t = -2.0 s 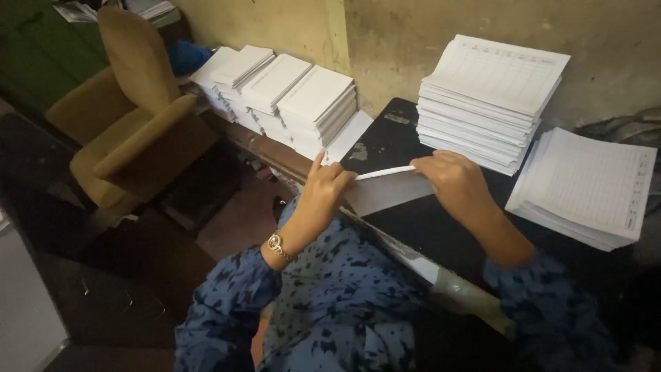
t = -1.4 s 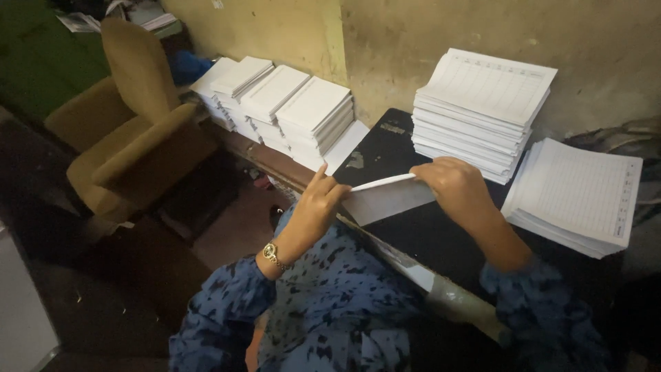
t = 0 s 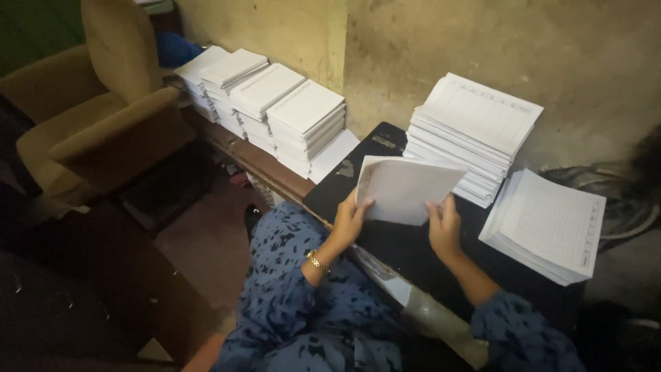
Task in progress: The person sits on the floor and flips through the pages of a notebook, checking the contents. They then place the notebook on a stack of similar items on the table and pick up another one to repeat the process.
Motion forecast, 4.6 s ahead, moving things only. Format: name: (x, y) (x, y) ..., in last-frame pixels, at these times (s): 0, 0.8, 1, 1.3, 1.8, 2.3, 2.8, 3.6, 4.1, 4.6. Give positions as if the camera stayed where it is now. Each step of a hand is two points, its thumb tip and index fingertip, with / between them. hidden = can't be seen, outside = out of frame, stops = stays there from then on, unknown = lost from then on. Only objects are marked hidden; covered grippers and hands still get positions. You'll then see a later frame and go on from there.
bundle of white printed sheets: (407, 189) (401, 193) (401, 191) (400, 192) (362, 181) (384, 172) (466, 98) (471, 111) stops
bundle of white printed sheets: (549, 220) (549, 220) (549, 220) (549, 220) (549, 220) (549, 220) (549, 220) (549, 220) (549, 224) (502, 306)
left hand: (372, 197)/(368, 181) (361, 191)/(366, 185) (365, 178)/(368, 165) (367, 188)/(371, 176) (320, 180)/(320, 180) (352, 201)/(350, 191) (378, 213)/(385, 206) (382, 214)/(388, 211) (381, 215)/(386, 210) (372, 211)/(385, 207)
right hand: (428, 200)/(437, 193) (423, 209)/(432, 196) (423, 209)/(430, 196) (422, 209)/(430, 196) (454, 205)/(407, 199) (435, 204)/(454, 186) (510, 127)/(517, 115) (520, 224)/(558, 212) (545, 274)/(540, 254) (549, 288)/(534, 290)

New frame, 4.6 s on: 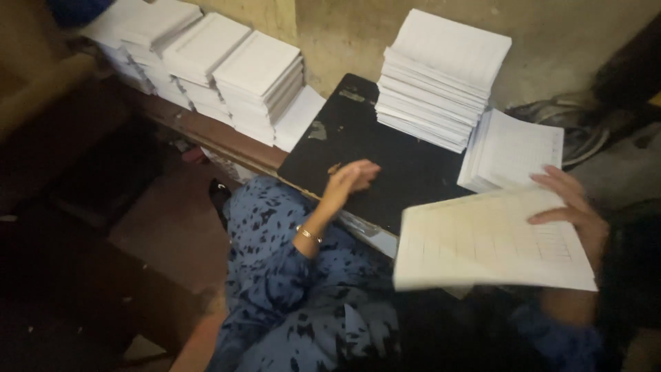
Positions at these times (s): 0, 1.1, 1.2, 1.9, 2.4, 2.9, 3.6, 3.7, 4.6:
bundle of white printed sheets: (494, 242) (368, 193) (369, 194) (355, 191) (346, 192) (345, 193) (372, 199) (370, 198) (378, 197)
white printed form sheet: (522, 151) (522, 151) (522, 151) (528, 167) (536, 189) (540, 173) (384, 200) stops
left hand: (357, 169)/(369, 162) (320, 218)/(355, 203) (349, 214)/(341, 199) (336, 204)/(326, 190) (328, 202)/(326, 193) (324, 204)/(314, 199) (339, 199)/(333, 196) (337, 195)/(331, 203) (339, 211)/(338, 207)
right hand: (548, 223)/(531, 225) (430, 196)/(424, 185) (435, 196)/(428, 186) (521, 218)/(506, 189) (554, 230)/(566, 225) (601, 198)/(607, 165) (423, 151)/(408, 156) (421, 156)/(407, 156) (413, 168)/(425, 150)

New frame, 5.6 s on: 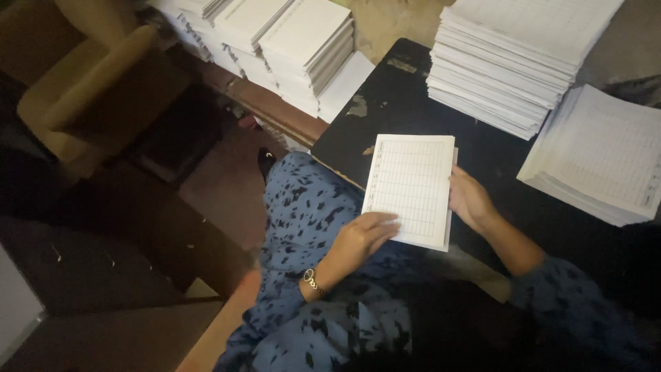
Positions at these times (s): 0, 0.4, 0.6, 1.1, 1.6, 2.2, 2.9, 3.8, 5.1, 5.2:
bundle of white printed sheets: (411, 190) (406, 189) (406, 188) (405, 182) (410, 163) (430, 159) (414, 167) (410, 170) (419, 160) (435, 157)
left hand: (394, 233)/(398, 228) (401, 234)/(402, 226) (390, 213)/(389, 210) (380, 206)/(372, 203) (338, 200)/(339, 190) (395, 235)/(395, 203) (382, 216)/(374, 187) (409, 219)/(411, 196) (354, 193)/(358, 202) (350, 197)/(355, 175)
right hand: (449, 174)/(438, 158) (443, 177)/(436, 164) (442, 173)/(433, 159) (427, 197)/(435, 164) (450, 176)/(461, 143) (475, 157)/(487, 121) (462, 161)/(455, 152) (449, 167)/(448, 158) (465, 164)/(475, 133) (484, 159)/(491, 124)

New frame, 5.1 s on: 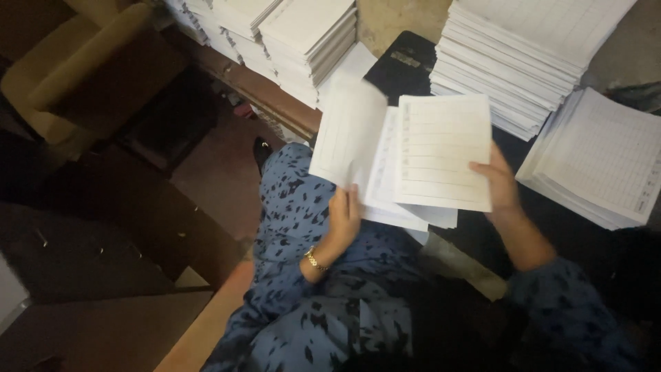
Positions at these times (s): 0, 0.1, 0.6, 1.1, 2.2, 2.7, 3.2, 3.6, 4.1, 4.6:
bundle of white printed sheets: (421, 157) (439, 155) (420, 162) (413, 168) (413, 167) (451, 149) (412, 169) stops
left hand: (354, 188)/(358, 197) (351, 192)/(357, 170) (353, 202)/(346, 161) (405, 219)/(407, 195) (386, 201)/(374, 199) (368, 213)/(383, 180) (400, 214)/(403, 191) (405, 225)/(403, 200) (397, 206)/(399, 200) (398, 207)/(399, 201)
right hand: (467, 164)/(479, 133) (487, 159)/(496, 124) (445, 171)/(457, 139) (438, 174)/(445, 152) (433, 181)/(447, 151) (515, 153)/(506, 118) (434, 178)/(441, 153) (436, 174)/(443, 153) (454, 160)/(444, 154) (467, 162)/(439, 159)

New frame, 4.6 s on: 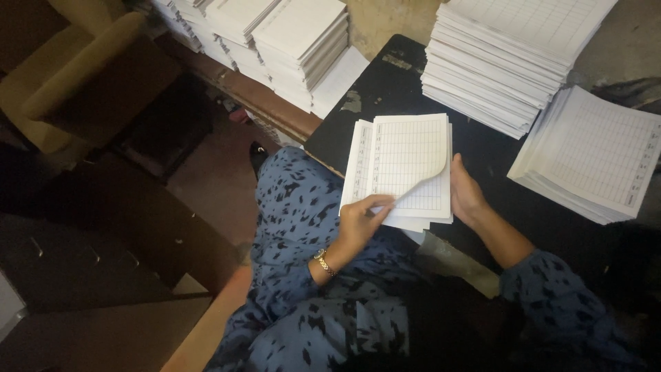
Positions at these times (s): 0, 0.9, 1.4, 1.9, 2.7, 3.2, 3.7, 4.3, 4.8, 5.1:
bundle of white printed sheets: (405, 169) (405, 170) (436, 153) (411, 163) (404, 169) (403, 168) (448, 143) (405, 166) stops
left hand: (394, 207)/(394, 201) (389, 202)/(382, 187) (364, 196)/(378, 173) (362, 202)/(362, 168) (402, 220)/(400, 202) (374, 204)/(381, 176) (371, 210)/(382, 181) (405, 230)/(398, 185) (406, 221)/(405, 198) (407, 219)/(405, 199)
right hand: (460, 161)/(433, 158) (449, 158)/(438, 160) (484, 159)/(489, 125) (438, 174)/(443, 146) (433, 172)/(435, 155) (429, 185)/(434, 157) (511, 152)/(505, 120) (430, 177)/(436, 152) (432, 176)/(439, 154) (436, 169)/(439, 154)

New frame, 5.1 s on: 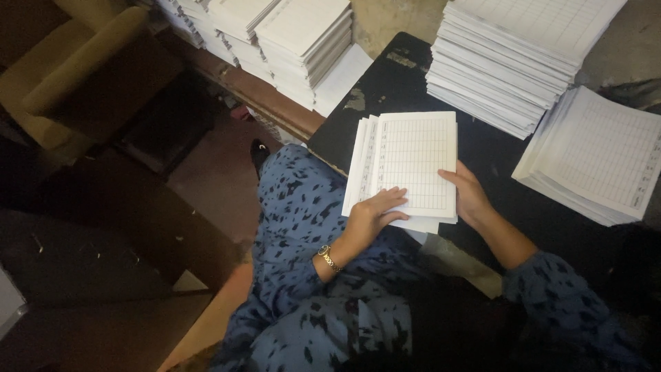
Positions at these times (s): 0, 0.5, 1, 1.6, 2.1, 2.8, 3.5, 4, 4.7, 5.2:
bundle of white printed sheets: (409, 166) (408, 167) (409, 167) (409, 167) (410, 167) (440, 152) (407, 169) (406, 169) (411, 164) (438, 152)
left hand: (410, 219)/(408, 199) (407, 214)/(409, 204) (399, 206)/(398, 197) (399, 204)/(389, 191) (380, 200)/(391, 178) (385, 223)/(390, 192) (408, 223)/(408, 200) (407, 221)/(407, 201) (360, 200)/(365, 183) (399, 215)/(393, 186)
right hand: (440, 169)/(443, 154) (450, 159)/(439, 155) (470, 158)/(437, 157) (475, 156)/(440, 158) (435, 179)/(443, 155) (490, 161)/(496, 132) (437, 169)/(436, 154) (442, 167)/(437, 153) (438, 178)/(444, 150) (487, 161)/(488, 130)

